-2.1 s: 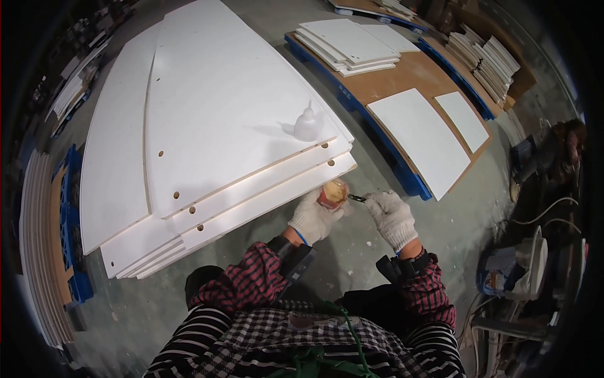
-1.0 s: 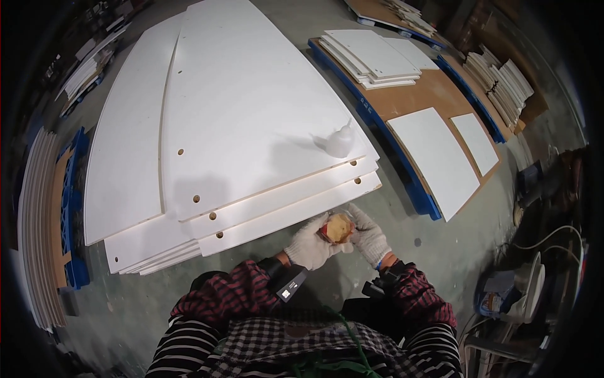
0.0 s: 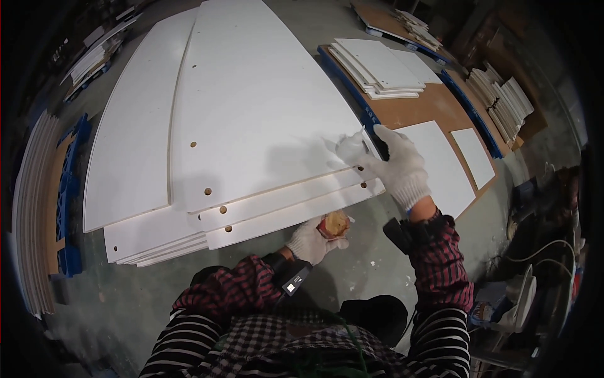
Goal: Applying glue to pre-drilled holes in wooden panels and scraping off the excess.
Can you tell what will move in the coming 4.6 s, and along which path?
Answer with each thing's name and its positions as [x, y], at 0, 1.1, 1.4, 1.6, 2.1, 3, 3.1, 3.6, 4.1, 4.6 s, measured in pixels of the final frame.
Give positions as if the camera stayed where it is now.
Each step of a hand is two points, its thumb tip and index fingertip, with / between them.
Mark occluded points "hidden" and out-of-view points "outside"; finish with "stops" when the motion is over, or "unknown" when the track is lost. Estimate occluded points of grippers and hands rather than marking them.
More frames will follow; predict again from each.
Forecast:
white squeeze glue bottle: [352, 148] [412, 202] [406, 205] [403, 212] [400, 211] [399, 207] stops
right hand: [361, 155]/[378, 131] [402, 205]/[406, 197] [398, 212]/[405, 202] [397, 216]/[404, 210] [394, 215]/[403, 213] [394, 209]/[406, 216] [395, 209]/[406, 210] stops

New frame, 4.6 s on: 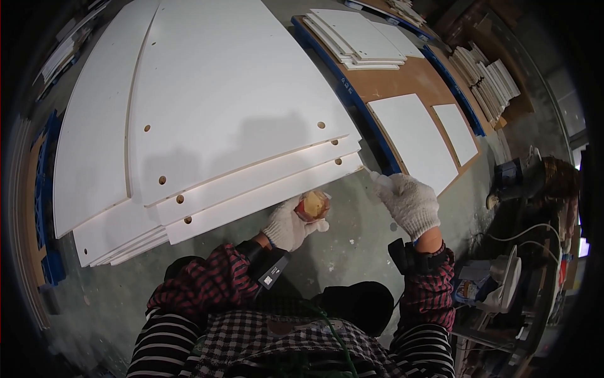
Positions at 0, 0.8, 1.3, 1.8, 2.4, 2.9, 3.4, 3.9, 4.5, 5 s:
white squeeze glue bottle: [382, 182] [383, 183] [383, 182] [379, 184] [380, 184] [382, 183] [381, 193] [375, 194] [374, 193] [368, 195]
right hand: [378, 189]/[390, 187] [379, 190]/[391, 187] [379, 188]/[393, 191] [379, 189]/[386, 184] [378, 191]/[385, 184] [379, 189]/[387, 183] [374, 198]/[384, 192] [369, 200]/[380, 192] [368, 198]/[378, 192] [361, 201]/[371, 193]

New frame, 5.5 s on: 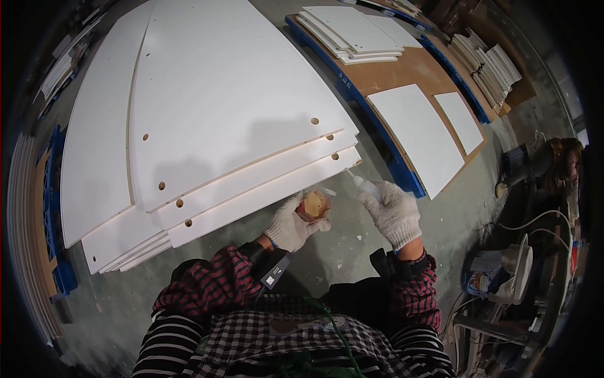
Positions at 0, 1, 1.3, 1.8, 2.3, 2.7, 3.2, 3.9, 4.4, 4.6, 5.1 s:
white squeeze glue bottle: [368, 190] [369, 186] [378, 180] [372, 167] [370, 166] [370, 167] [371, 167] [384, 165] [367, 157] stops
red cup of yellow putty: [314, 206] [312, 205] [312, 206] [310, 206] [312, 207] [311, 207] [309, 209] [306, 208] stops
right hand: [360, 197]/[371, 189] [363, 191]/[368, 182] [372, 181]/[378, 178] [367, 172]/[377, 166] [365, 171]/[376, 166] [365, 172]/[375, 165] [366, 172]/[376, 166] [380, 165]/[386, 167] [364, 159]/[372, 163] stops

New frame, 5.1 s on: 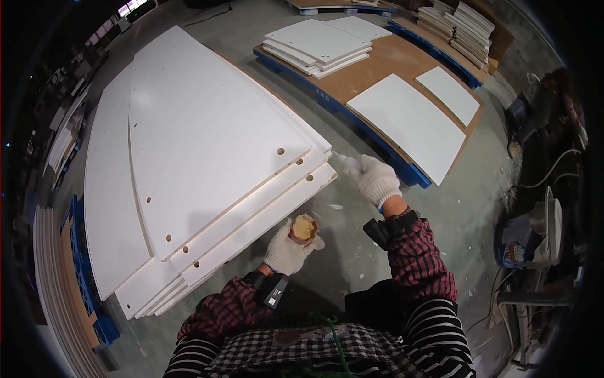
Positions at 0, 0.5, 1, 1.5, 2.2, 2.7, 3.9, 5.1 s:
white squeeze glue bottle: [351, 165] [354, 165] [380, 158] [284, 205] [226, 238] [266, 254] [249, 257] [221, 207]
red cup of yellow putty: [303, 229] [306, 227] [320, 224] [319, 221] [310, 229] hidden [281, 269] [280, 280]
left hand: [289, 221]/[307, 219] [291, 220]/[310, 218] [304, 213]/[320, 211] [303, 208]/[321, 209] [312, 221]/[323, 220] [287, 238]/[297, 230] [260, 257]/[279, 254] [262, 269]/[280, 269]
right hand: [347, 167]/[360, 170] [351, 168]/[363, 170] [375, 158]/[378, 160] [281, 212]/[281, 195] [226, 251]/[223, 231] [267, 268]/[259, 245] [247, 265]/[243, 244] [212, 230]/[225, 194]

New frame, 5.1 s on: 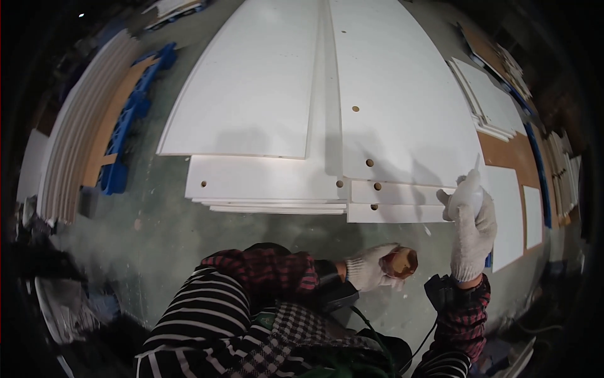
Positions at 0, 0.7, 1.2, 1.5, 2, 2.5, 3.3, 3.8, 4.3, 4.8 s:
white squeeze glue bottle: [469, 192] [437, 238] [424, 210] [421, 209] [418, 215] [390, 217] [384, 205] [408, 164] [399, 160] [401, 159]
red cup of yellow putty: [399, 263] [366, 236] [378, 244] [371, 242] [373, 245] [364, 239] [345, 226] stops
left hand: [394, 244]/[404, 253] [361, 218]/[378, 226] [367, 223]/[384, 235] [362, 221]/[382, 233] [363, 226]/[382, 237] [362, 240]/[374, 226] [337, 218]/[352, 216] [331, 209]/[354, 213] stops
right hand: [461, 203]/[463, 181] [431, 235]/[436, 222] [424, 214]/[429, 199] [422, 215]/[427, 200] [415, 217]/[423, 204] [392, 212]/[396, 204] [386, 203]/[394, 195] [404, 167]/[412, 163] [395, 159]/[405, 159] [409, 168]/[423, 159]

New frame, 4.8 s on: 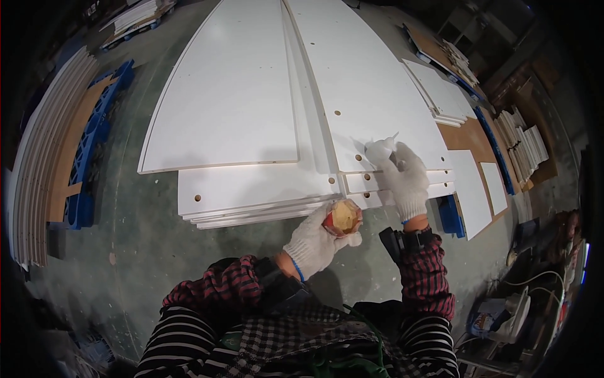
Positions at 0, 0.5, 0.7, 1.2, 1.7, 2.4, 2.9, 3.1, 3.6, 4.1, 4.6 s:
red cup of yellow putty: [343, 218] [367, 242] [371, 249] [372, 243] [374, 235] [372, 237] [367, 237] [363, 236] [358, 234] [362, 231] [354, 228]
small metal scraper: hidden hidden hidden [383, 228] [385, 221] [381, 223] [380, 224] [377, 225] [374, 242] [375, 238] [363, 239]
left hand: [330, 203]/[345, 205] [352, 223]/[373, 231] [357, 230]/[375, 238] [361, 227]/[377, 233] [364, 224]/[376, 221] [366, 223]/[382, 229] [356, 216]/[377, 228] [353, 216]/[373, 228] [351, 214]/[364, 225] [360, 220]/[367, 217] [354, 247]/[350, 218]
right hand: [386, 160]/[395, 151] [375, 240]/[369, 232] [369, 259]/[364, 240] [389, 240]/[383, 227] [390, 231]/[385, 221] [387, 235]/[383, 220] [387, 234]/[381, 224] [384, 237]/[377, 230] [373, 245]/[370, 232] [372, 247]/[375, 237] [368, 244]/[367, 240]

